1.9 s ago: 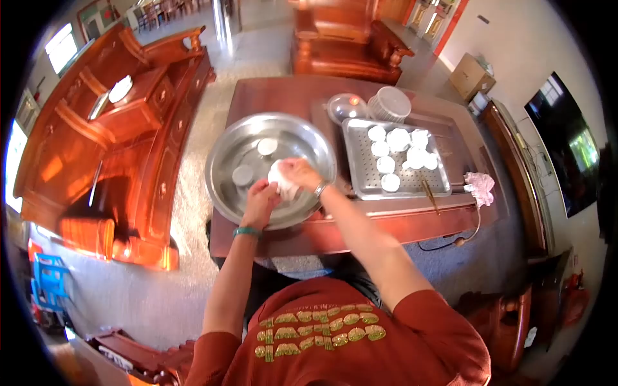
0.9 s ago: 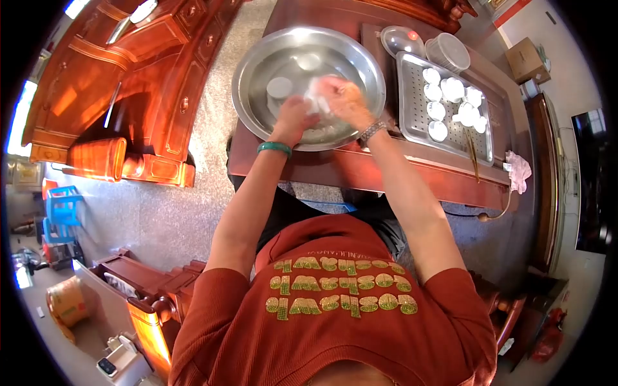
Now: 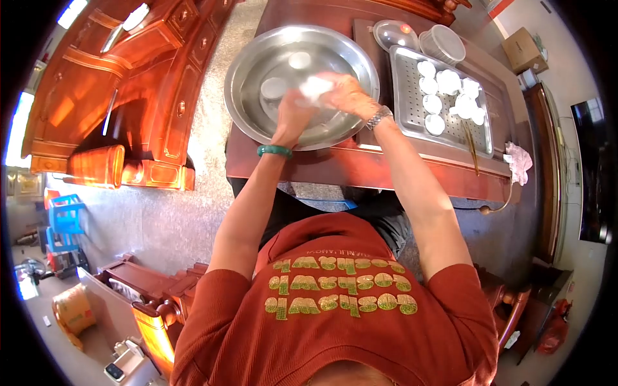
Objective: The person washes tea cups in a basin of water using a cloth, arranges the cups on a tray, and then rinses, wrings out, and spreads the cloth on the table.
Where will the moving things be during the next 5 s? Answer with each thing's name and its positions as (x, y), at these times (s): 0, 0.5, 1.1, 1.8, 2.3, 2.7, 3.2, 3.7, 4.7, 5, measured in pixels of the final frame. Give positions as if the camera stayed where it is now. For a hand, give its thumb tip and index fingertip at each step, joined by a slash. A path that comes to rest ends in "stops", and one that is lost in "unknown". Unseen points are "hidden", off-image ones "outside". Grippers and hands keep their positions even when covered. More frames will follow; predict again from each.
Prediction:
white washing cloth: (316, 89) (314, 91) (311, 93) (318, 103) (302, 98) (302, 98) (305, 119) (322, 114) stops
small white tea cup: (306, 95) (309, 99) (305, 103) (292, 99) (296, 103) (297, 105) (297, 100) (303, 96) (480, 129) (477, 128)
left hand: (315, 109)/(306, 98) (310, 97)/(306, 86) (297, 90)/(309, 90) (280, 90)/(293, 91) (286, 91)/(303, 96) (294, 88)/(306, 91) (283, 92)/(299, 94) (281, 103)/(283, 100) (303, 97)/(302, 98) (304, 98)/(303, 99)
right hand: (321, 91)/(319, 81) (313, 90)/(311, 83) (311, 90)/(314, 85) (324, 101)/(326, 99) (304, 98)/(307, 95) (299, 100)/(303, 93) (307, 102)/(307, 97) (310, 91)/(311, 96) (486, 130)/(484, 130) (485, 125)/(482, 129)

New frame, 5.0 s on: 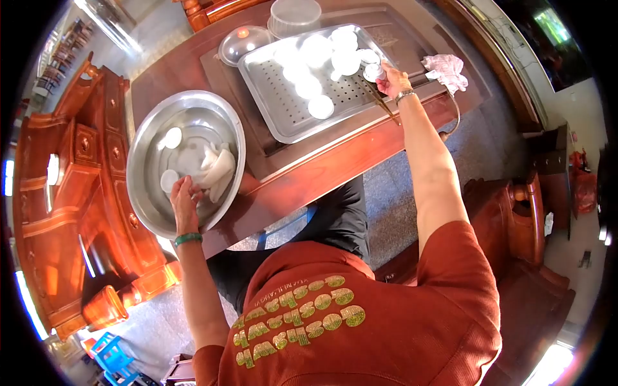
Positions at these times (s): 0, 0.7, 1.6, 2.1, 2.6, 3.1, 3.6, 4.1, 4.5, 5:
white washing cloth: (216, 171) (216, 171) (216, 171) (216, 171) (216, 171) (211, 168) (184, 183) (184, 175) (190, 175) (205, 167)
small white tea cup: (373, 72) (286, 78) (265, 69) stops
small white tea cup: (170, 180) (170, 180) (170, 180) (170, 180) (170, 182) (161, 188) (183, 189) (184, 187) (185, 185) (186, 182)
left hand: (188, 178)/(190, 177) (187, 177)/(190, 176) (188, 176)/(193, 176) (187, 179)/(187, 177) (175, 189)/(171, 189) (161, 185)/(163, 189) (193, 190)/(194, 183) (189, 194)/(188, 182) (195, 192)/(195, 186) (193, 195)/(196, 187)
right hand: (380, 63)/(380, 69) (286, 70)/(293, 73) (281, 44)/(285, 46) (338, 54)/(335, 45) (218, 159)/(212, 154) (215, 180)/(212, 177) (176, 195)/(177, 185) (176, 196)/(172, 183) (178, 182)/(180, 174) (181, 165)/(183, 172)

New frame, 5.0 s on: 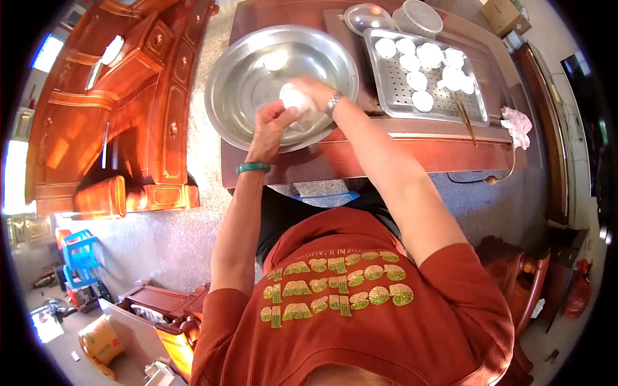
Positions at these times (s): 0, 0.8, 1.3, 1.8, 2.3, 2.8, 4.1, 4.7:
white washing cloth: (297, 100) (300, 107) (257, 106) (278, 106) (290, 87) (299, 107) (284, 101) (296, 105)
small white tea cup: (289, 98) (272, 98) (278, 103) (284, 107) (290, 111) (286, 104) hidden (290, 109)
left hand: (295, 111)/(300, 106) (266, 100)/(274, 98) (271, 101)/(274, 93) (278, 104)/(284, 98) (291, 103)/(291, 101) (293, 106)/(287, 95) (282, 93)/(289, 93) (280, 95)/(291, 100)
right hand: (288, 83)/(282, 91) (300, 108)/(304, 100) (264, 97)/(262, 87) (276, 86)/(279, 87) (299, 54)/(296, 57) (293, 94)/(293, 94) (288, 94)/(287, 83) (290, 91)/(291, 90)

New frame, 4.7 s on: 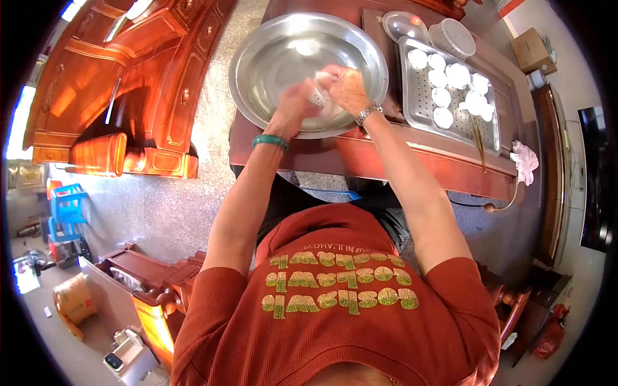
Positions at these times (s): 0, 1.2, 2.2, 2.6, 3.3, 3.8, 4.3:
small white tea cup: (317, 96) (308, 95) (309, 83) (307, 86) (329, 72) (327, 60) (321, 76)
left hand: (311, 81)/(320, 88) (304, 77)/(312, 79) (292, 74)/(308, 75) (294, 80)/(312, 77) (299, 86)/(301, 85) (301, 89)/(302, 85) (309, 82)/(311, 77)
right hand: (322, 79)/(321, 79) (309, 94)/(307, 88) (335, 102)/(330, 95) (304, 98)/(312, 71) (334, 80)/(338, 68) (329, 47)/(322, 64) (326, 60)/(317, 79)

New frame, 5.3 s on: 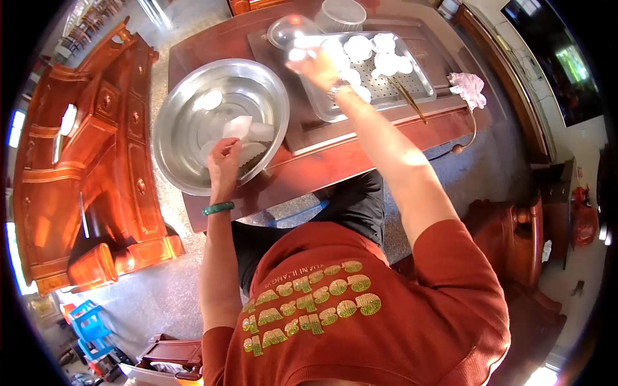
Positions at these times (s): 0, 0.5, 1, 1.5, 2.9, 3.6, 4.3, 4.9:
white washing cloth: (243, 133) (240, 131) (240, 131) (237, 145) (239, 136) (215, 139) (240, 133) (213, 151)
small white tea cup: (297, 55) (317, 68) (315, 57) (318, 68) stops
left hand: (238, 143)/(238, 141) (233, 140)/(235, 141) (228, 141)/(230, 140) (217, 145)/(216, 137) (216, 143)/(214, 139) (226, 148)/(225, 138) (210, 144)/(212, 143) (216, 145)/(215, 142)
right hand: (285, 64)/(293, 52) (311, 75)/(315, 59) (307, 61)/(313, 51) (250, 139)/(250, 139) (249, 121)/(247, 121) (208, 129)/(207, 125) (241, 127)/(242, 119) (207, 144)/(209, 137)

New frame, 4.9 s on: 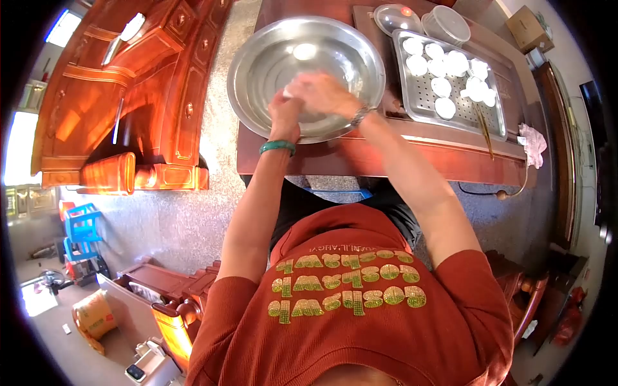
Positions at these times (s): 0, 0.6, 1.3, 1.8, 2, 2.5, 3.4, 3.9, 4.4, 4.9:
white washing cloth: (304, 98) hidden hidden (324, 98) (330, 99) (320, 99) (308, 83) (315, 81) (317, 79) (333, 72)
small white tea cup: (289, 93) hidden hidden (298, 89) (300, 93) (304, 86) (303, 90) (308, 92) (309, 92) (305, 86)
left hand: (299, 94)/(299, 91) (302, 96)/(303, 91) (282, 94)/(288, 89) (295, 89)/(299, 86) (301, 91)/(296, 86) (310, 95)/(298, 81) (291, 81)/(307, 84) (298, 83)/(309, 83) (298, 82)/(314, 85) (292, 81)/(307, 83)
right hand: (295, 89)/(298, 84) (296, 83)/(297, 76) (304, 83)/(303, 73) (315, 91)/(317, 81) (329, 92)/(332, 84) (314, 96)/(310, 86) (311, 85)/(306, 73) (312, 78)/(313, 75) (314, 75)/(317, 70) (330, 67)/(332, 63)

